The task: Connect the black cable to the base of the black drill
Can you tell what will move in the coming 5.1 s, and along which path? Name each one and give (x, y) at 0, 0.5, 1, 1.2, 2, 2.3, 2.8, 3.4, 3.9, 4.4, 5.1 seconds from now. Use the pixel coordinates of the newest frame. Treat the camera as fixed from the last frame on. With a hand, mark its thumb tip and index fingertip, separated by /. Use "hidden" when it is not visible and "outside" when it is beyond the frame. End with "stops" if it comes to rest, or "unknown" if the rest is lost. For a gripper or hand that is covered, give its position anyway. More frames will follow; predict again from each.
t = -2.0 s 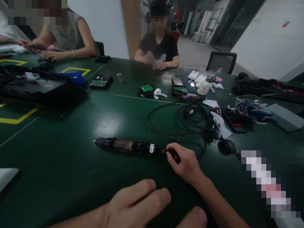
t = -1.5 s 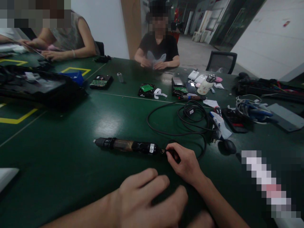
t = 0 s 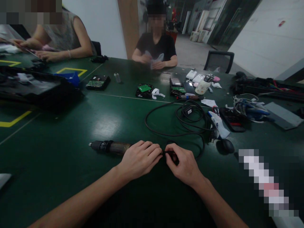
black electric drill: (123, 149) (124, 149) (124, 149) (124, 149) (124, 149) (124, 149) (123, 149) (123, 149) (123, 149) (117, 144) (95, 131)
left hand: (160, 156)/(161, 150) (160, 157)/(162, 150) (161, 156)/(161, 151) (160, 157)/(162, 151) (161, 157)/(163, 150) (161, 157)/(162, 150) (160, 156)/(161, 150) (160, 156)/(160, 151) (160, 157)/(162, 151) (151, 148)/(155, 142) (141, 135)/(142, 133)
right hand: (168, 154)/(166, 153) (168, 155)/(166, 153) (168, 155)/(166, 153) (168, 155)/(166, 153) (168, 154)/(166, 153) (168, 155)/(166, 153) (168, 155)/(166, 153) (167, 155)/(165, 153) (167, 155)/(165, 153) (170, 154)/(165, 148) (173, 152)/(167, 147)

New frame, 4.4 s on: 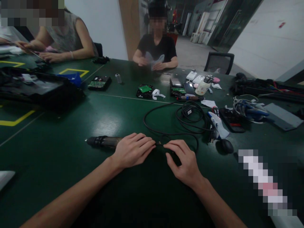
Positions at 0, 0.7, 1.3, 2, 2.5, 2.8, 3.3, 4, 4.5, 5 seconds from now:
black electric drill: (118, 143) (96, 130) (110, 143) (112, 135) (124, 143) stops
left hand: (151, 147)/(154, 141) (141, 134)/(142, 132) (158, 161)/(157, 160) (141, 138)/(145, 137) (156, 156)/(157, 150) (158, 151)/(161, 145) (158, 152)/(161, 146) stops
right hand: (169, 153)/(164, 147) (172, 151)/(167, 146) (164, 159)/(162, 159) (164, 156)/(160, 154) (167, 152)/(163, 147) (167, 150)/(163, 147) (168, 151)/(164, 148) stops

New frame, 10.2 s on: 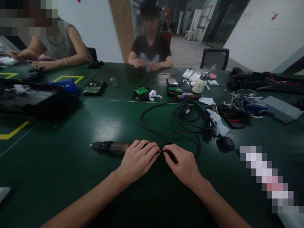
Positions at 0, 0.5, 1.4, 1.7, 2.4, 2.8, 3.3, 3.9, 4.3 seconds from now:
black electric drill: (123, 149) (124, 149) (123, 149) (124, 149) (132, 149) (132, 149) (125, 149) (124, 150) (124, 151)
left hand: (157, 154)/(159, 149) (158, 155)/(160, 149) (158, 153)/(159, 149) (158, 155)/(160, 148) (121, 150)/(127, 137) (122, 153)/(130, 137) (159, 161)/(165, 153) (160, 156)/(161, 150) (159, 157)/(161, 152)

